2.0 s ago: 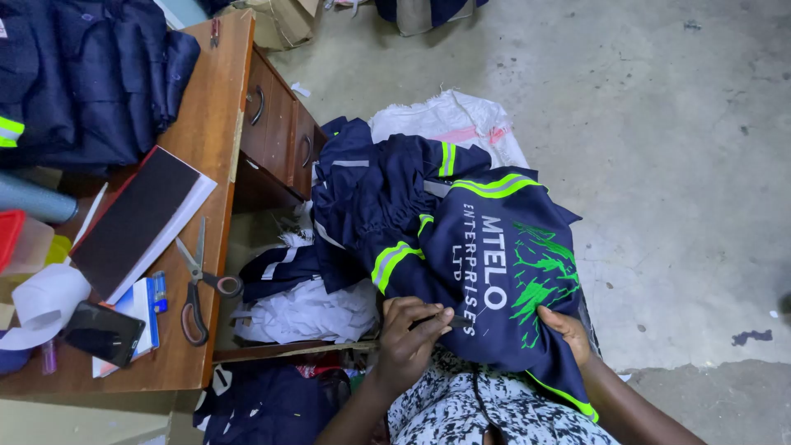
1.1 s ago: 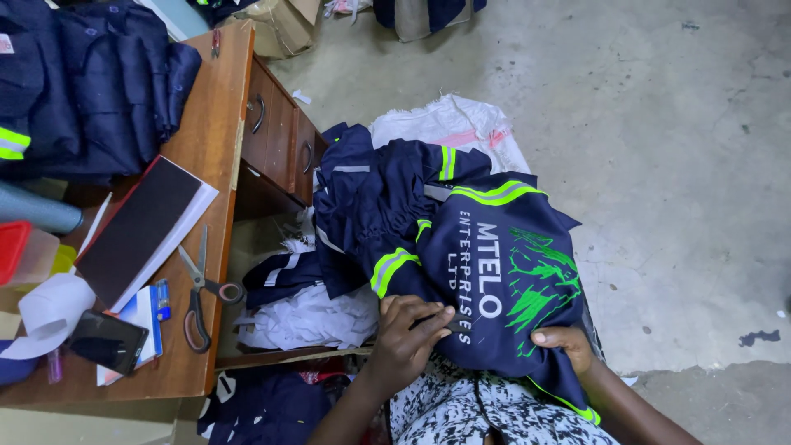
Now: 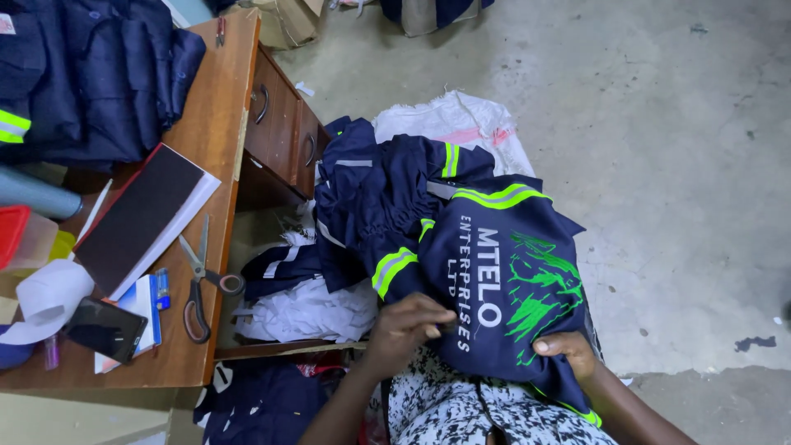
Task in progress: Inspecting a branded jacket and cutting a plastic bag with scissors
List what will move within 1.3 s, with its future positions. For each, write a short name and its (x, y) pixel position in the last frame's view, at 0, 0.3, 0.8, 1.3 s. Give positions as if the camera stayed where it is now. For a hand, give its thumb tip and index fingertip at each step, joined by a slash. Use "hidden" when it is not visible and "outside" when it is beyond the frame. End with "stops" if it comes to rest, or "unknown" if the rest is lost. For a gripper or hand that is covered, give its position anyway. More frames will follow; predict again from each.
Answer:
small dark thread snips: (442, 328) (447, 323) (458, 322) (442, 320)

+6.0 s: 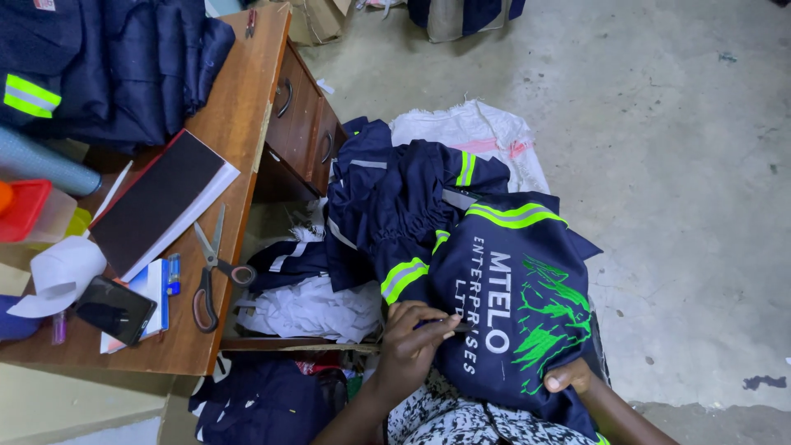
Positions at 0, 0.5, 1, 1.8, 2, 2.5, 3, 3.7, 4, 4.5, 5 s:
small dark thread snips: (451, 326) (447, 322) (449, 342) (464, 338) (456, 336) (467, 338) (499, 349) (500, 349) (501, 346) (500, 340) (502, 339)
left hand: (447, 328)/(457, 316) (448, 328)/(459, 314) (458, 355)/(466, 329) (458, 345)/(465, 327) (458, 344)/(459, 322) (459, 343)/(464, 322) (502, 361)/(494, 332) (506, 358)/(495, 327) (509, 357)/(500, 326) (500, 352)/(492, 325) (500, 348)/(496, 324)

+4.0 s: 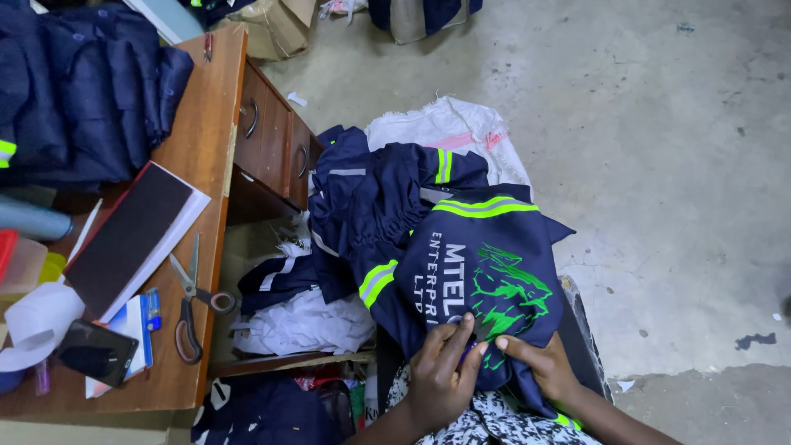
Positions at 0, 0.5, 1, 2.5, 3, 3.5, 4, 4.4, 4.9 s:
navy branded jacket with neon reflective stripes: (440, 257) (441, 255) (442, 259) (441, 260) (446, 260) (471, 260) (456, 249) (468, 247) (478, 239)
small dark thread snips: (473, 337) (472, 331) (475, 330) (468, 329) (472, 326) (464, 335) (382, 280) (408, 263) (384, 369)
left hand: (483, 346)/(469, 317) (475, 343)/(462, 318) (475, 340)/(466, 316) (472, 341)/(457, 316) (473, 340)/(466, 317) (471, 341)/(468, 313) (393, 288)/(391, 265) (416, 281)/(421, 260) (401, 342)/(414, 342)
right hand: (499, 340)/(496, 310) (500, 335)/(498, 305) (500, 339)/(497, 308) (500, 348)/(488, 322) (508, 350)/(499, 328) (542, 340)/(517, 324) (530, 311)/(497, 295) (542, 322)/(507, 301) (570, 259)/(557, 235)

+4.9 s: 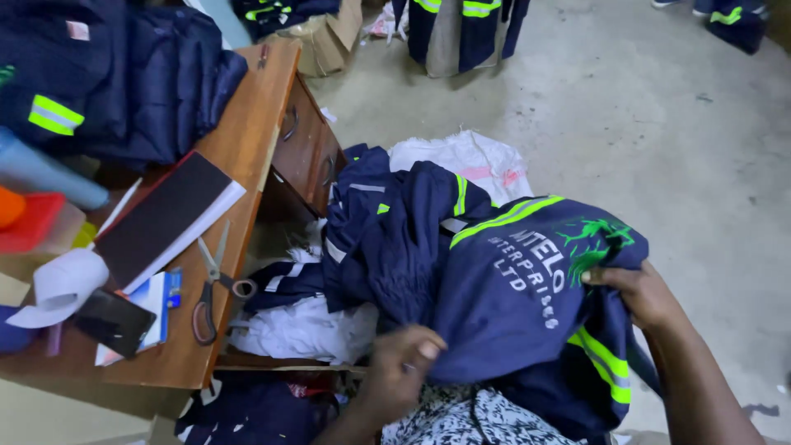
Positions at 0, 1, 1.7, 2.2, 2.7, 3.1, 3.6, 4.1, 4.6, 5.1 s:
navy branded jacket with neon reflective stripes: (504, 257) (499, 292) (491, 295) (488, 299) (488, 308) (490, 311) stops
small dark thread snips: (409, 367) (464, 346) (488, 351) (494, 348) (487, 349) (479, 348) (484, 347) (480, 341) (477, 332) (480, 334)
left hand: (428, 342)/(438, 345) (462, 354)/(476, 339) (489, 359)/(487, 329) (490, 359)/(491, 334) (484, 357)/(486, 334) (480, 359)/(478, 328) (482, 356)/(483, 332) (477, 351)/(477, 325) (477, 343)/(472, 314) (480, 343)/(477, 315)
right hand: (589, 288)/(577, 265) (555, 338)/(532, 338) (536, 342)/(521, 320) (533, 351)/(518, 330) (537, 369)/(526, 365) (546, 377)/(532, 380) (543, 380)/(531, 379) (541, 385)/(528, 391) (534, 407)/(522, 408) (547, 403)/(528, 399)

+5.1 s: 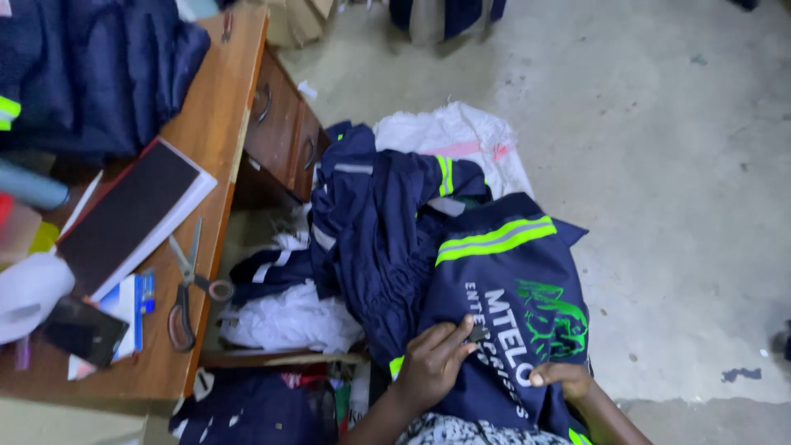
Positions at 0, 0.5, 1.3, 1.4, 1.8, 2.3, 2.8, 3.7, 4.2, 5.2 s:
navy branded jacket with neon reflective stripes: (478, 300) (479, 303) (481, 294) (485, 294) (485, 292) (491, 305) (490, 304) (491, 310) stops
small dark thread snips: (475, 335) (471, 329) (513, 361) (516, 364) (512, 359) (484, 328) (473, 328) (481, 324) (484, 324) (479, 320)
left hand: (473, 344)/(471, 316) (469, 340)/(467, 313) (506, 372)/(520, 346) (511, 375)/(521, 359) (502, 370)/(517, 350) (486, 338)/(487, 315) (478, 340)/(482, 317) (479, 331)/(481, 311) (478, 330)/(486, 314) (476, 328)/(476, 306)
right hand: (538, 390)/(519, 385) (537, 380)/(514, 370) (567, 276)/(533, 291) (536, 289)/(514, 299) (540, 308)/(536, 298) (521, 321)/(507, 300) (537, 312)/(520, 309) (535, 323)/(517, 317) (533, 330)/(520, 326) (536, 342)/(527, 327)

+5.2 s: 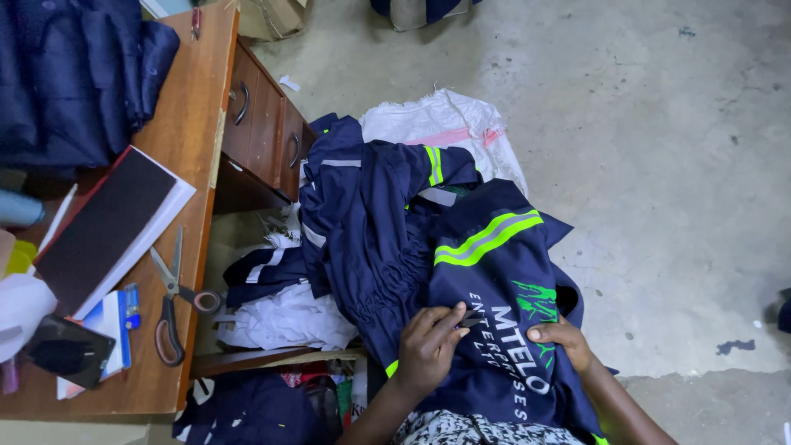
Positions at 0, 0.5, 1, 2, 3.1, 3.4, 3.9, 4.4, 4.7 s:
navy branded jacket with neon reflective stripes: (483, 310) (482, 314) (485, 314) (475, 311) (472, 287) (475, 289) (476, 290) (465, 283) (466, 282)
small dark thread snips: (467, 319) (464, 320) (470, 315) (450, 306) (453, 343) (458, 344) (453, 337) (457, 355) (459, 353)
left hand: (466, 327)/(464, 305) (461, 327)/(460, 303) (467, 325)/(467, 303) (453, 309)/(450, 285) (455, 352)/(449, 329) (453, 348)/(454, 332) (448, 344)/(447, 325) (454, 362)/(451, 338) (458, 359)/(454, 337)
right hand: (528, 334)/(519, 320) (528, 345)/(506, 310) (526, 350)/(502, 316) (542, 373)/(498, 341) (534, 323)/(508, 329) (537, 322)/(514, 325) (538, 328)/(510, 332) (532, 326)/(521, 316) (531, 322)/(521, 311)

